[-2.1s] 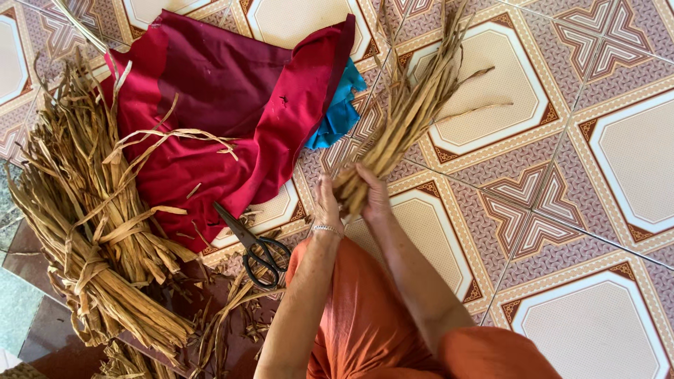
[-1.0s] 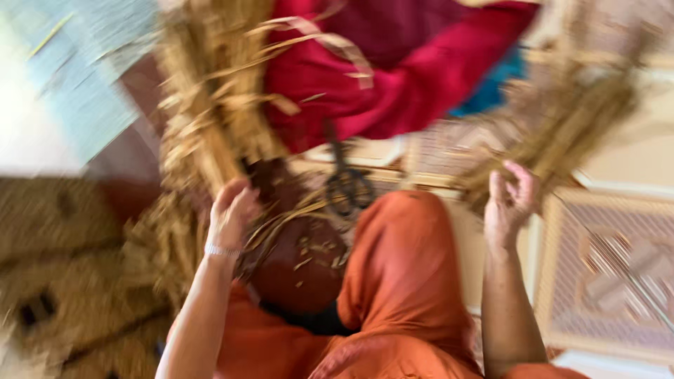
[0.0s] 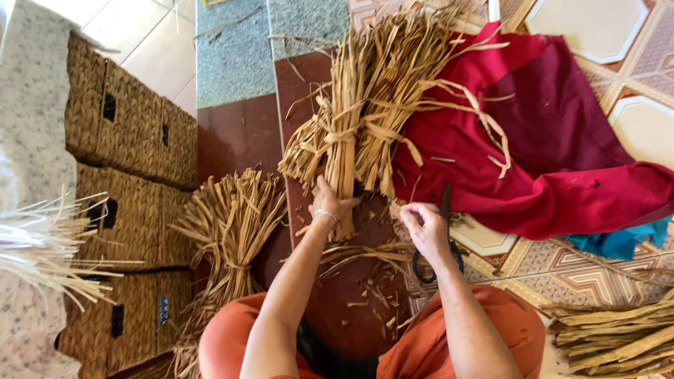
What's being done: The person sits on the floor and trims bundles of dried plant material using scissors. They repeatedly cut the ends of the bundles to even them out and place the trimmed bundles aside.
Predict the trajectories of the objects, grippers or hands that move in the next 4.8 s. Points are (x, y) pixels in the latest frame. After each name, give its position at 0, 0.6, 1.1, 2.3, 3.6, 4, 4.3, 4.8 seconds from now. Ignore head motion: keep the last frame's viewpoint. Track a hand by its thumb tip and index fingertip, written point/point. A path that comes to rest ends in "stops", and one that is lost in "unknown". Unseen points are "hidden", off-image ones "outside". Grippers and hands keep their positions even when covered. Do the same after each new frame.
slim bundle of pale dried stalks: (343, 132) (460, 151) (421, 183) (414, 202) (347, 214) (302, 202) (257, 190) (194, 199)
long single dried strand: (340, 137) (427, 195) (415, 223) (389, 225) (485, 208) (472, 204) (496, 200) (487, 229)
left hand: (355, 201)/(319, 178) (403, 250)/(390, 223) (383, 228)/(387, 212) (344, 207)/(357, 216) (350, 202)/(353, 180) (300, 181)/(313, 186) (165, 191)/(188, 183) (266, 194)/(251, 172)
right hand: (403, 211)/(404, 209) (423, 208)/(414, 186) (401, 224)/(404, 195) (426, 198)/(403, 199) (439, 191)/(419, 197) (476, 186)/(453, 187) (514, 201)/(491, 197) (379, 236)/(397, 193)

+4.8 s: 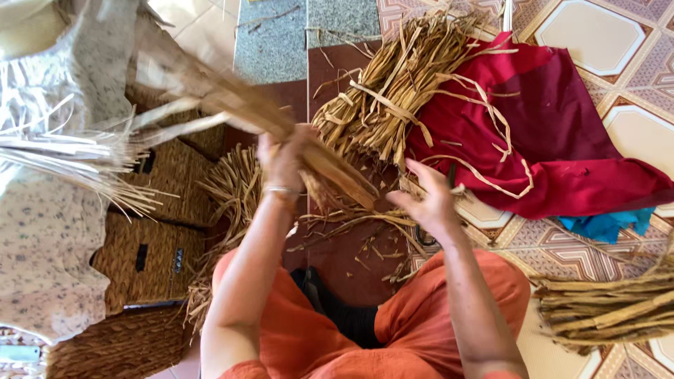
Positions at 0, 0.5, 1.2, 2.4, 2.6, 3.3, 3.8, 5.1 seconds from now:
slim bundle of pale dried stalks: (258, 116) (384, 137) (400, 173) (418, 206) (415, 206) (412, 214) (415, 212) (388, 194)
left hand: (308, 129)/(295, 116) (400, 189)/(381, 138) (416, 193)/(406, 156) (361, 238)/(373, 236) (368, 259)/(371, 248) (358, 252)/(368, 251) (360, 252)/(358, 243) (390, 274)/(391, 255)
right hand: (391, 192)/(411, 158) (363, 201)/(361, 193) (378, 220)/(382, 210) (403, 201)/(395, 195) (405, 209)/(393, 192) (410, 216)/(394, 193) (411, 217)/(396, 193) (418, 214)/(391, 197)

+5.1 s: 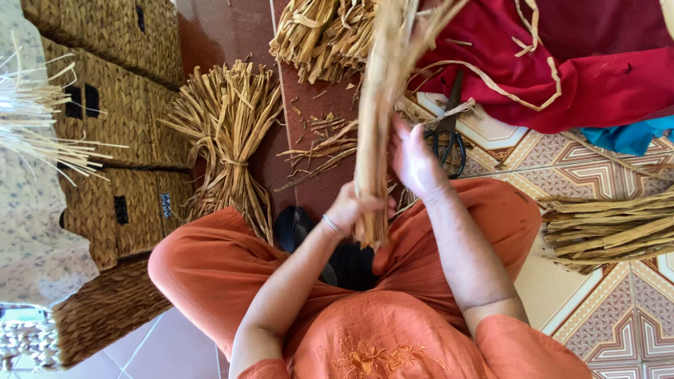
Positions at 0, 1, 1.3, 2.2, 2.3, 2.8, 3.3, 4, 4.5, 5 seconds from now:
slim bundle of pale dried stalks: (379, 111) (346, 92) (382, 130) (347, 89) (346, 89) (344, 99) (356, 112) (411, 157) (425, 154) (418, 159)
long single dried strand: (497, 89) (497, 89) (497, 89) (497, 89) (497, 89) (442, 110) (459, 93) hidden hidden hidden
left hand: (384, 203)/(385, 181) (373, 170)/(374, 157) (375, 227)/(373, 219) (356, 182)/(359, 175) (355, 184)/(358, 176) (360, 177)/(364, 169) (372, 191)/(373, 183) (344, 261)/(348, 234) (309, 216)/(312, 191) (296, 216)/(301, 192)
right hand: (414, 134)/(383, 114) (390, 157)/(371, 160) (381, 153)/(364, 139) (452, 110)/(443, 102) (461, 122)/(450, 115) (403, 165)/(401, 160) (387, 169)/(374, 165) (425, 119)/(419, 98) (481, 113)/(480, 102) (483, 129)/(483, 105)

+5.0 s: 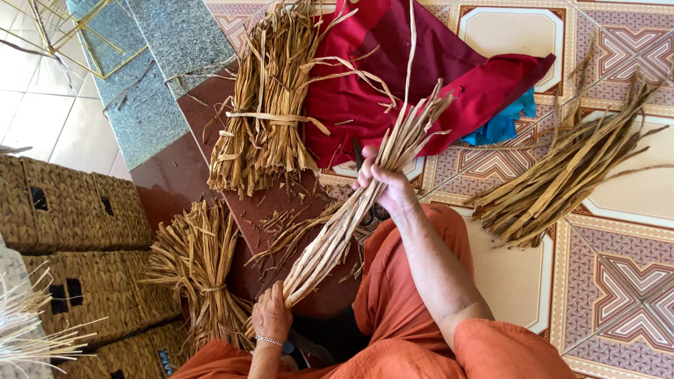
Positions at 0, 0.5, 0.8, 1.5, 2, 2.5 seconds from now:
loose bundle of darker dried stalks: (558, 171) (558, 171) (558, 171) (558, 171) (558, 171) (579, 178)
slim bundle of pale dried stalks: (353, 211) (349, 234) (348, 239) (481, 164) (522, 151) (550, 161)
left hand: (283, 307)/(279, 283) (303, 331)/(303, 307) (306, 335)/(309, 316) (392, 257)/(397, 231) (487, 205)/(462, 177) (492, 220)/(504, 205)
right hand: (373, 168)/(366, 153) (371, 155)/(390, 136) (374, 162)/(393, 133) (599, 63)/(624, 55) (583, 224)/(619, 220) (533, 237)/(565, 221)

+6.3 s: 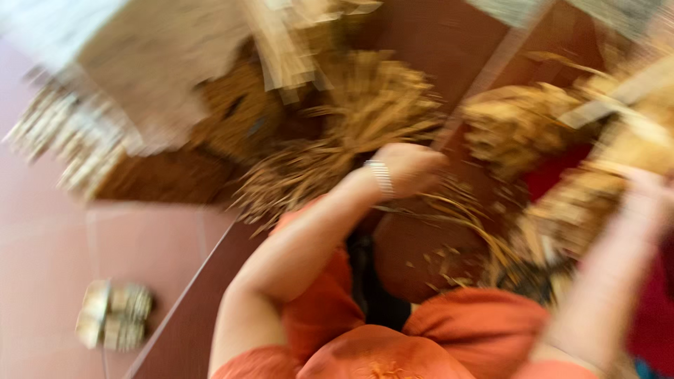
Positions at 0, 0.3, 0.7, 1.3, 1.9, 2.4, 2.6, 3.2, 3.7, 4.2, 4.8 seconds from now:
thick tied bundle of dried stalks: (611, 168) (567, 175) (558, 181) (628, 180) (548, 174) (530, 170) (532, 171) (504, 217) (500, 234) (506, 232) (509, 236)
left hand: (436, 179)/(438, 169) (434, 201)/(436, 188) (425, 204)/(426, 190) (435, 202)/(438, 188) (418, 199)/(424, 185) (449, 214)/(438, 209) (485, 207)/(465, 181) (449, 246)/(455, 217) (446, 234)/(446, 190) (527, 223)/(527, 171) (508, 264)/(527, 174)
right hand: (608, 151)/outside (530, 209)/(572, 210) (509, 209)/(531, 222) (598, 203)/(634, 186) (515, 237)/(521, 232) (512, 220)/(507, 220) (513, 217)/(506, 216) (570, 241)/(530, 205) (560, 253)/(560, 230) (542, 245)/(547, 226) (547, 244)/(545, 223)

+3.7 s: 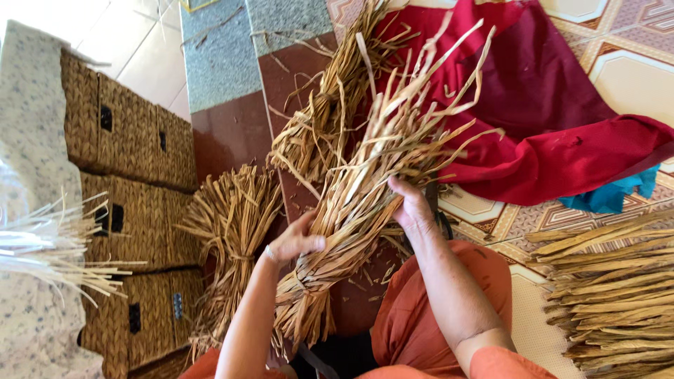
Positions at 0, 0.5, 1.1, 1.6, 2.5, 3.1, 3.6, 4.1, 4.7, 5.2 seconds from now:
thick tied bundle of dried stalks: (358, 205) (356, 202) (353, 205) (349, 200) (221, 209) (232, 193) (229, 207) (241, 205) stops
black scissors: (434, 211) (434, 211) (434, 211) (434, 211) (425, 197) (449, 208) (314, 249) (319, 246) (310, 254) (309, 259)
left hand: (323, 244)/(316, 209) (355, 185)/(337, 151) (360, 226)/(324, 158) (369, 216)/(327, 176) (240, 225)/(202, 194) (243, 212)/(200, 180) (244, 224)/(203, 191) (250, 231)/(210, 193) (251, 231)/(216, 193) (256, 234)/(221, 194)
right hand: (389, 183)/(388, 164) (378, 188)/(379, 170) (380, 184)/(375, 170) (375, 180)/(367, 167) (422, 220)/(433, 204) (420, 213)/(434, 180) (328, 269)/(308, 223) (323, 255)/(311, 229) (308, 286)/(324, 232) (306, 282)/(309, 241)

